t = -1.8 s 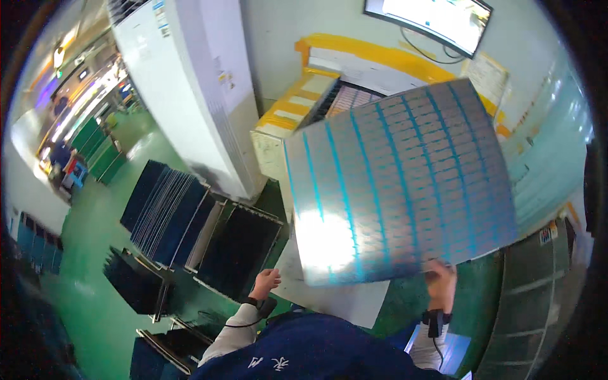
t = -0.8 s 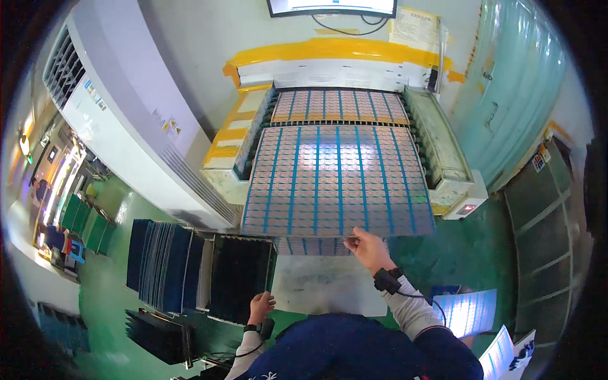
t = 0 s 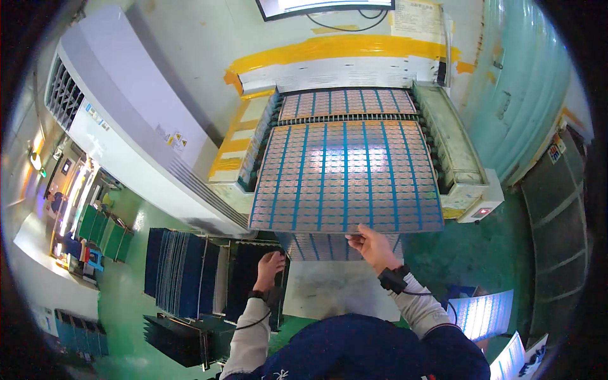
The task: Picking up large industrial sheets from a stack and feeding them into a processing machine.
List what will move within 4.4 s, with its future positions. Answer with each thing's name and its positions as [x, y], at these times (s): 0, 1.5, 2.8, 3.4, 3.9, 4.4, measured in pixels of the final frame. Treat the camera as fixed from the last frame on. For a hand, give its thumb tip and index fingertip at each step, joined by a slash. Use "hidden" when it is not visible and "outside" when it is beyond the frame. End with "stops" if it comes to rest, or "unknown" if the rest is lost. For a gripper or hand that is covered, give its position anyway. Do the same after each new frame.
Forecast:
copper-patterned sheet with blue stripes: [344, 171] [342, 106] stops
copper-patterned sheet with blue stripes: [328, 247] [344, 243] [324, 271] [314, 269] [324, 274] [338, 267]
left hand: [277, 253]/[280, 254] [266, 240]/[259, 233] [272, 279]/[257, 271] [276, 263]/[266, 261] [276, 286]/[265, 282] [283, 314]/[284, 314]
right hand: [363, 227]/[359, 228] [418, 242]/[430, 229] [346, 289]/[352, 285] [338, 268]/[340, 254] [344, 284]/[346, 280] [386, 270]/[391, 261]

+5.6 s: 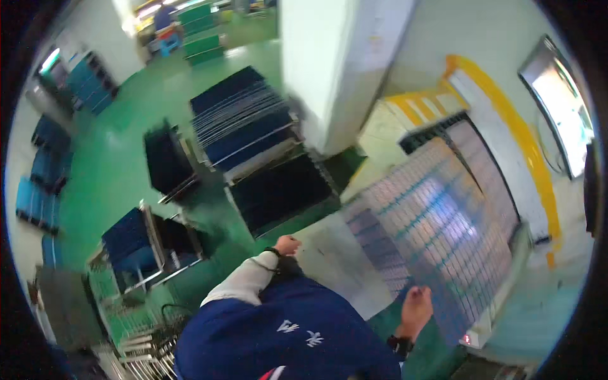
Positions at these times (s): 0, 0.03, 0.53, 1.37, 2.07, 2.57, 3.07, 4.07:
copper-patterned sheet with blue stripes: [437, 233] [435, 226] [493, 187] [497, 179] [500, 173] stops
copper-patterned sheet with blue stripes: [372, 242] [372, 242] [372, 242] [372, 242] [372, 242] [395, 224] stops
left hand: [286, 242]/[285, 246] [284, 241]/[283, 245] [291, 239]/[290, 241] [288, 239]/[287, 242] [287, 243]/[286, 245] [291, 240]/[290, 242] [370, 170]/[362, 156] [371, 168]/[363, 161]
right hand: [420, 282]/[416, 282] [418, 278]/[414, 277] [433, 253]/[429, 253] [441, 230]/[436, 230] [435, 226]/[436, 221] [433, 233]/[441, 224] [452, 281]/[460, 281] [434, 258]/[449, 246]

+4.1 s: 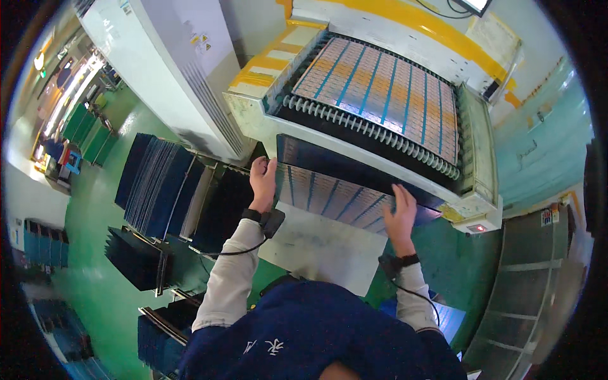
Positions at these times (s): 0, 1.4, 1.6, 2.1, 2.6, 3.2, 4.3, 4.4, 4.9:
copper-patterned sheet with blue stripes: [342, 190] [352, 197] [392, 158] [377, 166] [380, 150] [380, 136] [382, 122] stops
copper-patterned sheet with blue stripes: hidden hidden [338, 213] [338, 213] [338, 213] [338, 213] [370, 202] stops
left hand: [272, 161]/[265, 158] [250, 228]/[253, 233] [254, 238]/[255, 243] [259, 235]/[260, 237] [253, 244]/[255, 247] [251, 252]/[252, 255] [271, 158]/[266, 147] [269, 154]/[268, 143] [264, 161]/[263, 159]
right hand: [388, 207]/[397, 187] [390, 219]/[393, 218] [440, 224]/[438, 221] [386, 234]/[385, 228] [374, 210]/[369, 210] [371, 191]/[366, 193] [418, 219]/[422, 214] [421, 222]/[428, 216] [409, 224]/[421, 217]

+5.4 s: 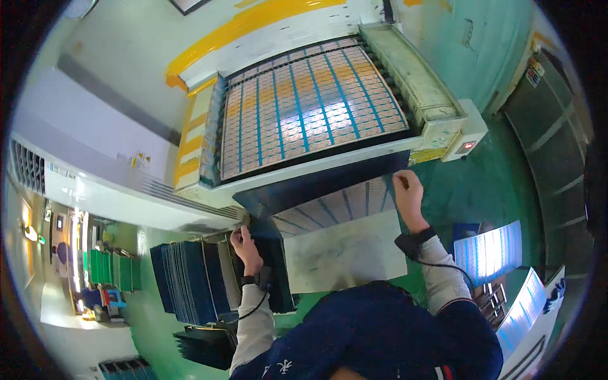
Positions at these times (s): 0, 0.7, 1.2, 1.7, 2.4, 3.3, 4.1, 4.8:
copper-patterned sheet with blue stripes: [323, 195] [304, 228] [292, 225] [294, 223] [299, 259] [292, 155] [287, 138] [288, 123]
left hand: [242, 229]/[240, 230] [263, 272]/[256, 269] [261, 258]/[254, 257] [261, 248]/[253, 247] [266, 266]/[258, 261] [294, 290]/[297, 290] [281, 263]/[284, 263] [243, 187]/[237, 184]
right hand: [395, 181]/[397, 175] [329, 253]/[331, 249] [331, 238]/[331, 234] [330, 231]/[331, 227] [337, 245]/[341, 241] [359, 187]/[358, 187] [331, 166]/[329, 165] [326, 154]/[322, 155]

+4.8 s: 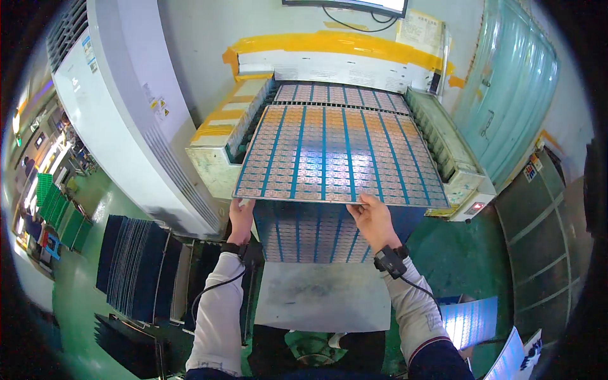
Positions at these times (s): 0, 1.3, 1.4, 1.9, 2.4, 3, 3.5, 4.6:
copper-patterned sheet with blue stripes: [334, 152] [326, 104] stops
copper-patterned sheet with blue stripes: [318, 233] [331, 236] [331, 237] [311, 270] [292, 301] [346, 248] [326, 219] [331, 205]
left hand: [251, 199]/[245, 193] [244, 218]/[234, 210] [243, 219]/[235, 213] [239, 246]/[236, 248] [243, 291]/[237, 285] [261, 317]/[260, 318] [265, 325]/[266, 329] [265, 327]/[265, 330]
right hand: [365, 194]/[360, 194] [410, 220]/[416, 209] [413, 222]/[419, 210] [351, 257]/[355, 242] [336, 292]/[338, 289] [421, 241]/[423, 241] [406, 271]/[403, 262] [371, 245]/[374, 249]

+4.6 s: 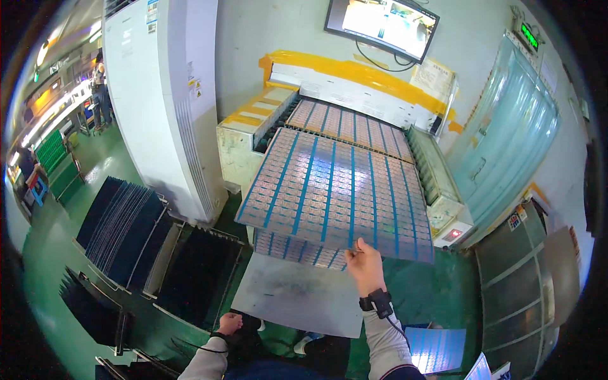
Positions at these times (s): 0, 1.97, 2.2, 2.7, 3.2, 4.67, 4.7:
copper-patterned sheet with blue stripes: [340, 190] [339, 158] stops
copper-patterned sheet with blue stripes: [299, 250] [299, 250] [299, 250] [325, 216] [327, 220] [342, 251] [348, 248]
left hand: [240, 316]/[240, 319] [236, 296]/[237, 299] [243, 234]/[244, 236] [276, 189]/[266, 175] [269, 198]/[261, 187] [257, 321]/[255, 321] [256, 321]/[254, 322]
right hand: [361, 241]/[363, 245] [359, 213]/[356, 206] [394, 229]/[396, 225] [406, 234]/[409, 229] [405, 239]/[411, 230] [423, 260]/[424, 254] [424, 262]/[426, 254]

